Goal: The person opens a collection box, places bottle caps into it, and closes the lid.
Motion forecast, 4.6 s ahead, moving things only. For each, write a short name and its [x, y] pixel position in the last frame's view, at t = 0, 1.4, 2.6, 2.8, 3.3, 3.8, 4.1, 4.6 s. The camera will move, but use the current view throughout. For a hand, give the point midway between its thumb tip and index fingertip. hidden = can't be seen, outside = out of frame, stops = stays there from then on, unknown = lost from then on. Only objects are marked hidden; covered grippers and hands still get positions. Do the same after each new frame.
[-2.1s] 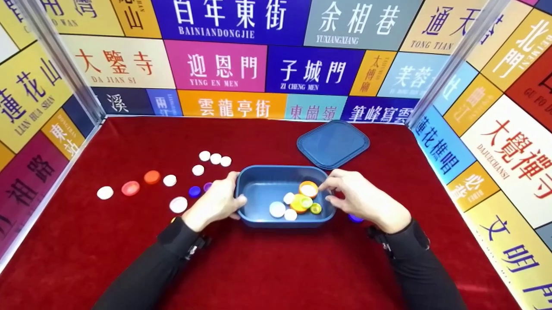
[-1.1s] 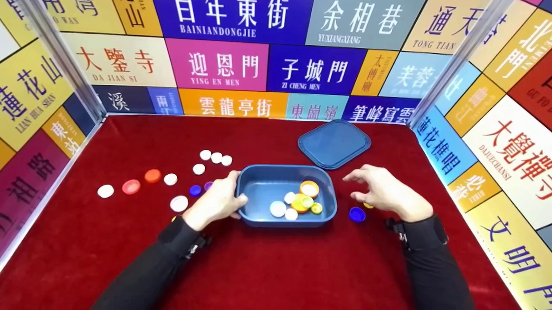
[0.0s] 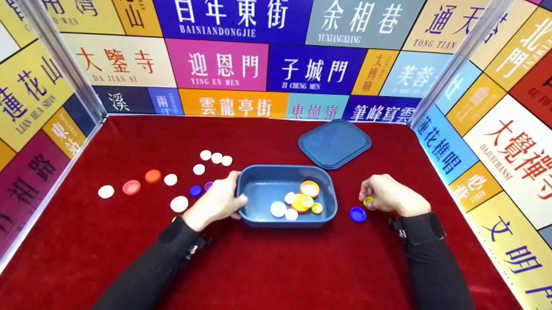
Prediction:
small yellow bottle cap: [368, 202] [347, 177] [294, 187] stops
right hand: [369, 200] [346, 175] [299, 179] [300, 177] [302, 177] [324, 171] [346, 171] [351, 205]

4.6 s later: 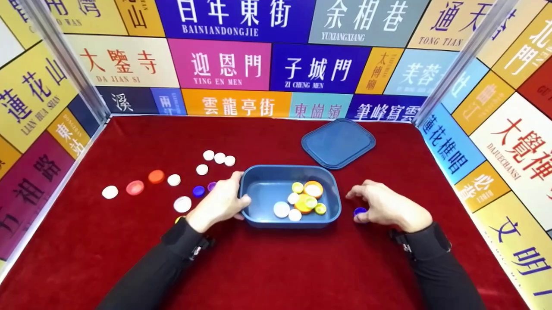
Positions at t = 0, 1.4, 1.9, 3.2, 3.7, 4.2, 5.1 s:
dark blue bottle cap: [361, 213] [360, 208] [357, 190] [286, 185] [282, 193] stops
right hand: [355, 205] [359, 205] [356, 187] [288, 187] [285, 188] [284, 185] [317, 157]

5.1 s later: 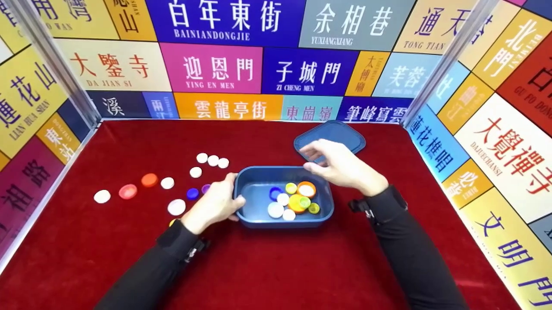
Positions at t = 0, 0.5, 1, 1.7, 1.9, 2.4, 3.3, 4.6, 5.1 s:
small white bottle cap: [196, 172] [196, 172] [196, 172] [196, 172] [196, 172] [196, 172] [197, 173] [253, 183] [260, 198]
left hand: [248, 186] [248, 186] [248, 185] [248, 185] [247, 182] [221, 158] [203, 172] [264, 181] [271, 192]
right hand: [309, 157] [326, 167] [325, 183] stops

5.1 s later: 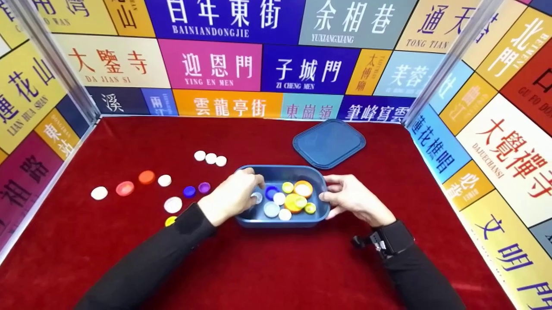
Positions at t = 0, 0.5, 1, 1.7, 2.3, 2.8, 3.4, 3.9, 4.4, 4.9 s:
small white bottle cap: [200, 156] [200, 156] [200, 156] [200, 156] [201, 156] [199, 159] [225, 159] [252, 180] [256, 196] [257, 195]
left hand: [268, 191] [272, 182] [251, 159] [217, 153] [212, 155] [207, 157] [237, 157] [262, 180] [266, 192] [268, 186]

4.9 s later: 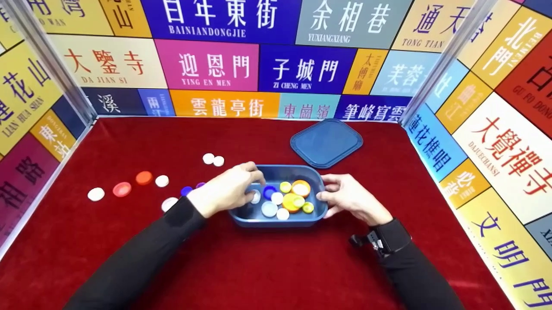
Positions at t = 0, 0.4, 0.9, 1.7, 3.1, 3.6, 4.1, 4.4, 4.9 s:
small white bottle cap: [208, 158] [208, 158] [208, 158] [208, 158] [204, 161] [208, 159] [228, 163] [242, 174] [256, 191]
left hand: [266, 186] [259, 175] [247, 159] [222, 154] [215, 158] [219, 157] [240, 162] [253, 173] [268, 191]

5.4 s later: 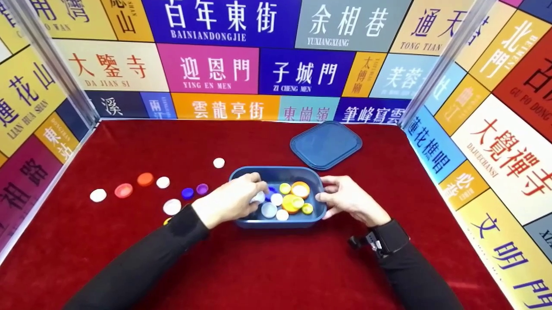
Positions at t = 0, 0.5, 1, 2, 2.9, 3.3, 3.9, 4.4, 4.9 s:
small white bottle cap: [258, 197] [255, 209] stops
small white bottle cap: [218, 163] [218, 163] [218, 163] [218, 163] [220, 163] [219, 167] [219, 165] [230, 167] [252, 185]
left hand: [270, 195] [269, 192] [266, 183] [239, 153] [230, 163] [228, 164] [229, 162] [241, 165] [263, 185]

